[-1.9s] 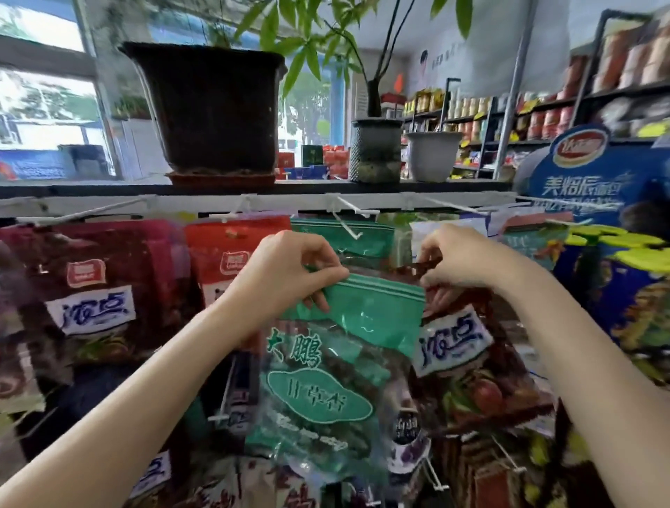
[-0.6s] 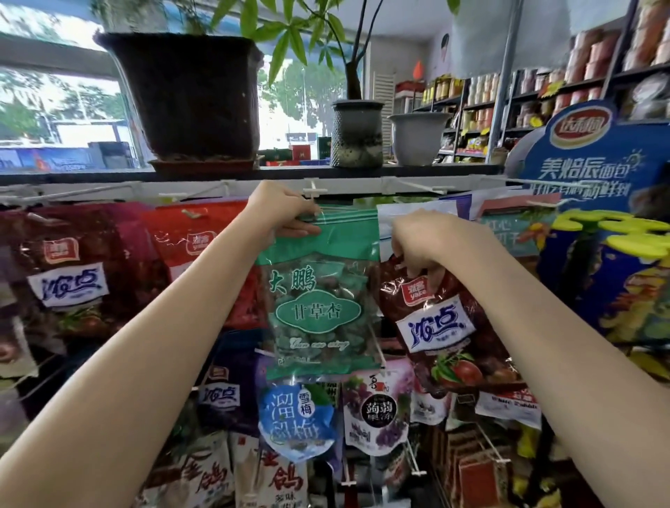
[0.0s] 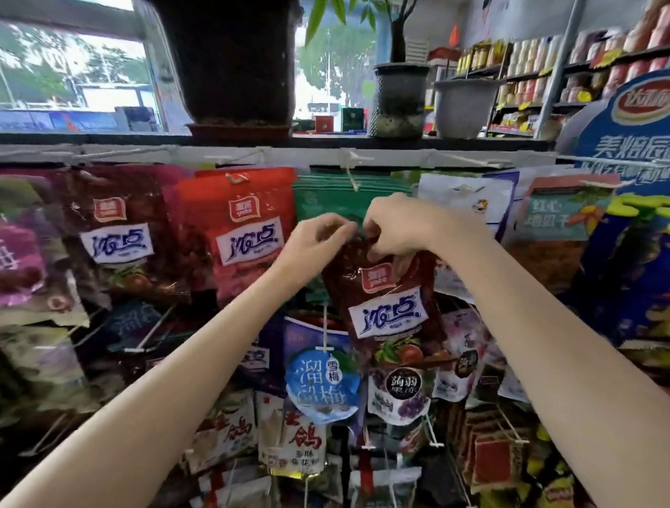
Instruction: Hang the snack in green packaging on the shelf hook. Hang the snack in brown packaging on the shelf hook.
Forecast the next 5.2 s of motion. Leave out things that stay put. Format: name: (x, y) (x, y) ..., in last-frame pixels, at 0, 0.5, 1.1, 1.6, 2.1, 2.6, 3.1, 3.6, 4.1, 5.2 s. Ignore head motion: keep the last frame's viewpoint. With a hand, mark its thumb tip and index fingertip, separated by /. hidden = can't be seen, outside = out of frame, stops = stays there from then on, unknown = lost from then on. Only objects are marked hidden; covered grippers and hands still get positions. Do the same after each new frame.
brown Yake candy bag: (389, 309) (91, 329) outside outside outside outside outside outside outside outside
left hand: (352, 230)/(356, 229) (30, 263)/(32, 263) outside outside outside outside outside outside outside outside
right hand: (369, 255)/(366, 243) (51, 256)/(47, 254) outside outside outside outside outside outside outside outside

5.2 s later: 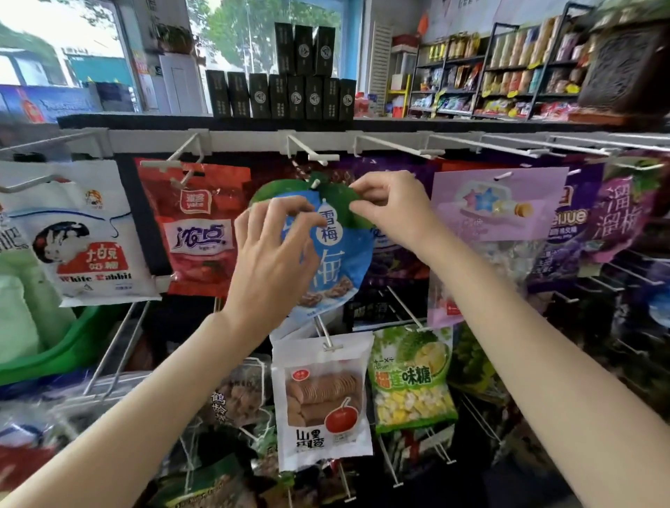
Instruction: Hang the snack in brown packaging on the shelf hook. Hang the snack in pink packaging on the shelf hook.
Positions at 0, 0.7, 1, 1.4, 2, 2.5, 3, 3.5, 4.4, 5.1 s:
brown Yake candy bag: hidden hidden hidden hidden hidden (632, 318) (632, 318) (612, 326) (636, 317) (320, 311)
round blue plum snack bag: (319, 246) (303, 251) (303, 251) (303, 251) (303, 251) (303, 251) (303, 251) (303, 251) (303, 251) (331, 215)
light pink star candy bag: (490, 239) (488, 247) (484, 246) (492, 260) (494, 250) (499, 244) stops
left hand: (307, 239)/(315, 218) (467, 261)/(479, 249) (511, 257)/(514, 232) (484, 235)/(476, 214) (500, 261)/(488, 235) (539, 319)/(528, 308) (641, 334)/(632, 309) (654, 324)/(639, 306) (613, 275)/(622, 266) (313, 237)/(318, 223)
right hand: (351, 203)/(344, 192) (532, 225)/(568, 198) (525, 228)/(525, 230) (519, 217)/(543, 239) (547, 214)/(535, 226) (565, 296)/(566, 300) (648, 318)/(649, 323) (640, 295)/(622, 280) (634, 257)/(646, 260) (324, 195)/(319, 176)

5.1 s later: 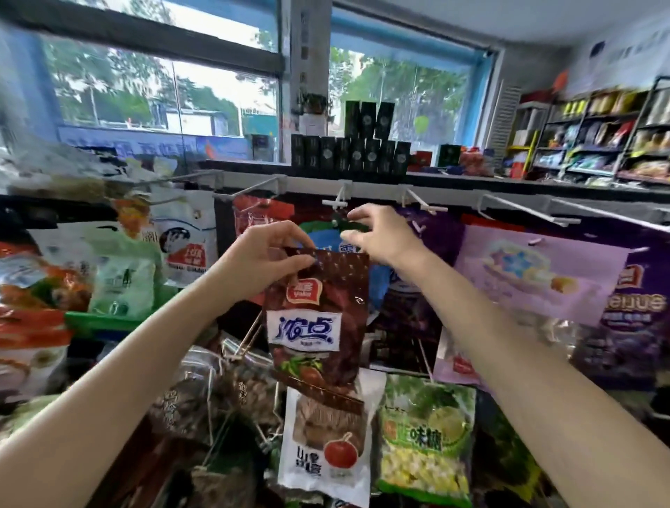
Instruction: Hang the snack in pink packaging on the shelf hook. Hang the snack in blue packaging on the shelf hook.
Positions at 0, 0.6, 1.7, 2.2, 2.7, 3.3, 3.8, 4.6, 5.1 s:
brown Yake candy bag: (312, 325) (318, 297) (327, 280) stops
round blue plum snack bag: (356, 251) (436, 329) (476, 401) (660, 499) outside outside (647, 449) (622, 421) (622, 421)
left hand: (311, 261)/(313, 250) (321, 223)/(322, 223) (468, 346)/(465, 324) outside/(660, 451) outside outside outside outside outside
right hand: (341, 232)/(346, 217) (414, 254)/(406, 260) (474, 318)/(498, 349) outside outside outside outside outside outside

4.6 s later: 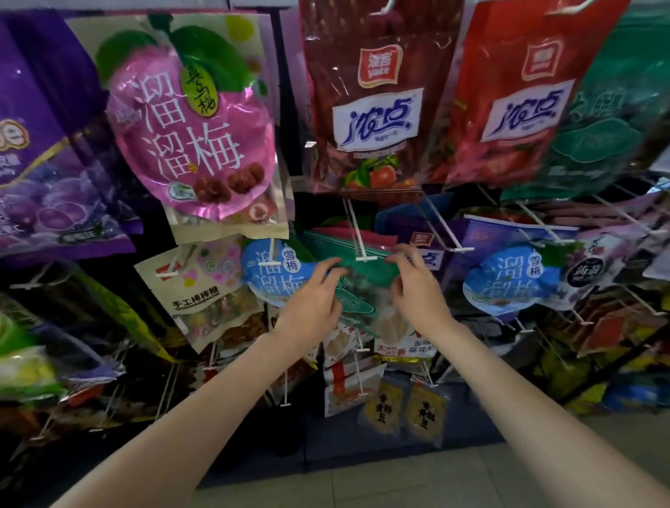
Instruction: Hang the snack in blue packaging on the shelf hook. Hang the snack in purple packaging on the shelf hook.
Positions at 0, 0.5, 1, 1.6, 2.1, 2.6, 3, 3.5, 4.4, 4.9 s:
purple Yake candy bag: (424, 251) (424, 251) (416, 262) (394, 333) outside outside outside outside stops
left hand: (336, 293)/(347, 267) (377, 293)/(392, 279) (392, 281)/(406, 266) (366, 269)/(375, 260) outside outside outside outside (164, 187)/(161, 140) (126, 190)/(124, 147)
right hand: (396, 282)/(388, 256) (458, 285)/(457, 249) (446, 255)/(443, 248) (354, 246)/(354, 235) outside outside outside outside (254, 128)/(265, 93) (232, 101)/(232, 84)

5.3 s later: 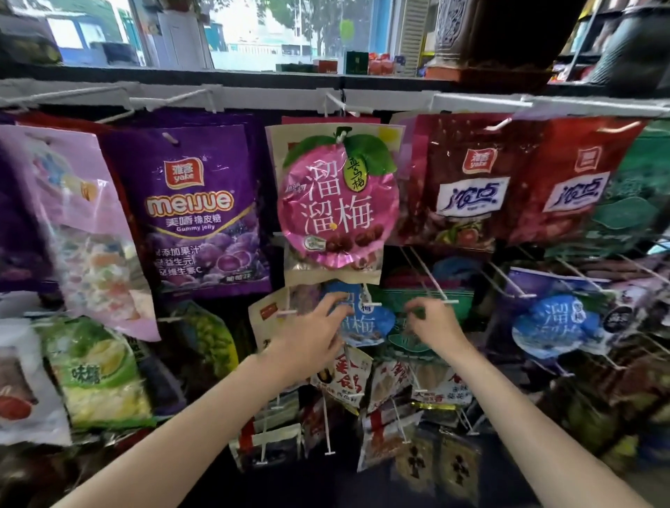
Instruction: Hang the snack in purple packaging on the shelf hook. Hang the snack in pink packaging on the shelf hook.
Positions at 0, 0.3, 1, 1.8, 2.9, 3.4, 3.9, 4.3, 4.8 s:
brown Yake candy bag: (471, 189) (471, 189) (471, 189) (471, 189) (471, 189) (471, 189) (471, 189) (471, 189) (506, 185)
round blue plum snack bag: (555, 325) (555, 325) (561, 324) (602, 360) (372, 345) (375, 342) (359, 328) stops
left hand: (341, 330)/(352, 304) (339, 337)/(351, 311) (473, 333)/(485, 321) (575, 333)/(575, 320) (359, 311)/(360, 307) (357, 299)/(363, 302) (350, 315)/(354, 324) (414, 246)/(425, 232) (443, 199)/(449, 178)
right hand: (411, 313)/(402, 308) (386, 328)/(382, 319) (550, 337)/(557, 324) (602, 317)/(599, 317) (372, 305)/(379, 311) (372, 295)/(379, 303) (394, 289)/(387, 296) (518, 183)/(532, 168) (516, 132)/(511, 145)

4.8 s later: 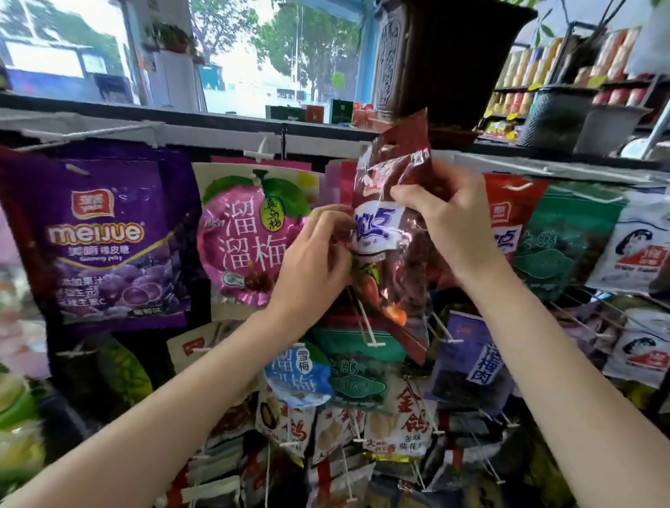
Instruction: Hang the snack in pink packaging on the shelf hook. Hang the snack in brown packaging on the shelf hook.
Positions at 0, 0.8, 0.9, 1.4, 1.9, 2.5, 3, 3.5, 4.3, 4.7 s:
brown Yake candy bag: (389, 230) outside outside outside outside outside hidden hidden hidden hidden
pink Meijue gummy bag: hidden hidden hidden hidden hidden (368, 222) (368, 222) (373, 224) (380, 234) (387, 237)
left hand: (342, 241)/(349, 220) outside outside outside outside outside (283, 243)/(294, 226) (321, 249)/(334, 233) (339, 268)/(356, 242) (360, 270)/(378, 241)
right hand: (390, 183)/(388, 194) outside outside outside outside (16, 222)/(16, 211) (399, 236)/(395, 229) (378, 234)/(405, 220) (395, 222)/(406, 247) (402, 226)/(415, 254)

